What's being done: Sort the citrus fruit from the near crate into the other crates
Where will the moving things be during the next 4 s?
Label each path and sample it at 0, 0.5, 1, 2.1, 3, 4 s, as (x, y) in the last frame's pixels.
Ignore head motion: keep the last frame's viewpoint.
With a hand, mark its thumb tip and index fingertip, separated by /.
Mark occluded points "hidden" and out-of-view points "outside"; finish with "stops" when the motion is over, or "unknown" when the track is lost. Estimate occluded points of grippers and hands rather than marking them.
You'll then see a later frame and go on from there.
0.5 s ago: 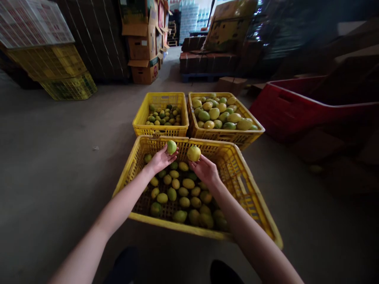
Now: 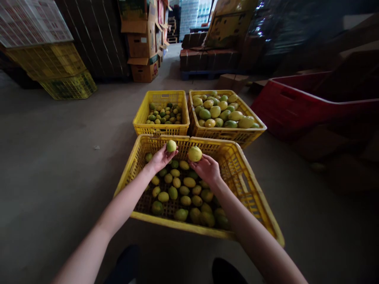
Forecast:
round yellow lemon: (195, 154) (193, 155) (195, 152) (194, 169) hidden hidden
left hand: (166, 145)/(173, 142) (167, 146)/(173, 143) (169, 148)/(173, 144) (173, 154)/(177, 157) (146, 160)/(145, 153) (143, 159)/(143, 154)
right hand: (201, 155)/(197, 152) (197, 153)/(195, 152) (199, 154)/(199, 152) (187, 167)/(190, 164) (227, 110)/(232, 108) (198, 179)/(196, 169)

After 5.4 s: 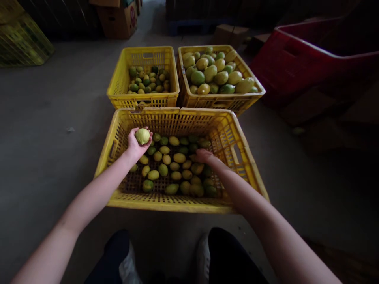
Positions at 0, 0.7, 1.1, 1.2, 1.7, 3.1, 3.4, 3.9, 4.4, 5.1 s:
large green lemon: (143, 136) (142, 133) (142, 131) (142, 132) (150, 136) (149, 127) (146, 128) (143, 135) (151, 141) (175, 128)
bumpy yellow lemon: hidden hidden (185, 134) (184, 119) (167, 133) (174, 131) (176, 133) (174, 130) (157, 133) (145, 126)
left hand: (139, 129)/(145, 126) (138, 125)/(144, 121) (137, 121)/(142, 122) (137, 121)/(142, 122) (141, 124)/(152, 121) (140, 120)/(153, 120) (142, 119)/(152, 123) (141, 126)/(147, 122) (148, 131)/(154, 129) (139, 121)/(146, 117)
right hand: (194, 159)/(195, 158) (194, 162)/(195, 159) (188, 131)/(189, 137) (188, 123)/(186, 125) (160, 145)/(167, 132) (173, 131)/(172, 127) (180, 125)/(171, 129) (180, 125)/(174, 120) (150, 148)/(150, 132) (172, 132)/(179, 124)

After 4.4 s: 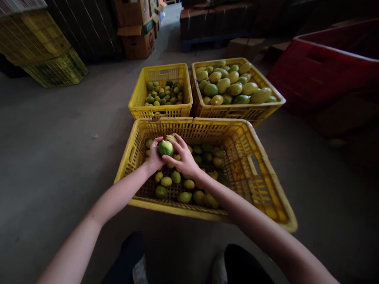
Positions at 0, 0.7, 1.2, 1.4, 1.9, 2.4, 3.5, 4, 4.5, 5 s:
large green lemon: (165, 148) (188, 137) (189, 143) (188, 143) (188, 144) (187, 145) (192, 148) (196, 148) (196, 148) (193, 148)
bumpy yellow lemon: (172, 141) (161, 134) (158, 139) (160, 138) (164, 143) stops
left hand: (163, 139)/(169, 138) (155, 130)/(162, 126) (155, 130)/(164, 130) (157, 132)/(164, 130) (163, 133)/(171, 136) (163, 132)/(168, 134) (160, 133)/(167, 128) (159, 135)/(167, 129) stops
right hand: (165, 154)/(165, 140) (186, 141)/(193, 134) (193, 132)/(191, 136) (193, 132)/(190, 137) (192, 132)/(188, 138) (191, 133)/(187, 139) (192, 138)/(187, 139) (200, 134)/(194, 138) (198, 135)/(194, 138) (193, 136)/(193, 138)

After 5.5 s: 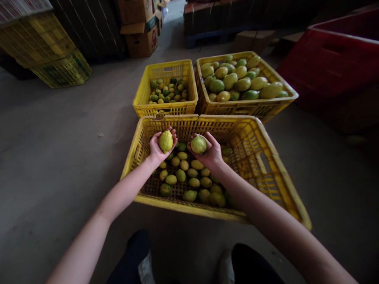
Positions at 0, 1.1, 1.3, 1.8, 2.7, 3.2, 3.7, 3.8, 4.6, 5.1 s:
right hand: (205, 132)/(198, 133) (202, 137)/(200, 133) (201, 137)/(199, 133) (201, 138)/(199, 133) (201, 139)/(198, 134) (201, 139)/(197, 134) (202, 140)/(197, 134) (202, 141)/(197, 134) (200, 138)/(197, 136) (202, 137)/(197, 134)

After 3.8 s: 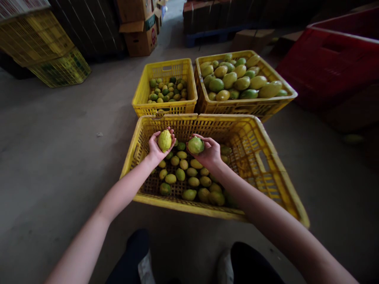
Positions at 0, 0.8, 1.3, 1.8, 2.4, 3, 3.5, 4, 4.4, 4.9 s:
large green lemon: (195, 145) (194, 142) (198, 142) (199, 143) (187, 139) (175, 136) (171, 136) (169, 137) (164, 140) (184, 157)
bumpy yellow lemon: (165, 140) (166, 138) (164, 138) (164, 139) (178, 140) (202, 128) (206, 139) (202, 140) hidden hidden
left hand: (161, 132)/(168, 126) (161, 134)/(168, 130) (162, 131)/(169, 127) (162, 130)/(169, 128) (173, 129)/(184, 123) (171, 130)/(178, 127) (164, 131)/(170, 125) (164, 132)/(170, 124) (159, 138)/(161, 133) (183, 152)/(185, 151)

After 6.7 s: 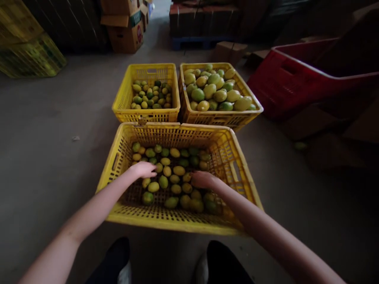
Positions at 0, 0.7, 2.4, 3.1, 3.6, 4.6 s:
plump yellow lemon: (175, 152) (172, 153) (189, 161) (180, 155) (186, 153) (188, 115)
small yellow-green lemon: hidden hidden hidden (162, 155) (163, 145) (162, 112)
left hand: (157, 158)/(155, 162) (148, 164)/(147, 159) unknown
right hand: (192, 182)/(190, 179) (172, 159)/(173, 148) (182, 157)/(183, 153) (184, 146)/(176, 157) (191, 139)/(183, 152) (201, 105)/(191, 107)

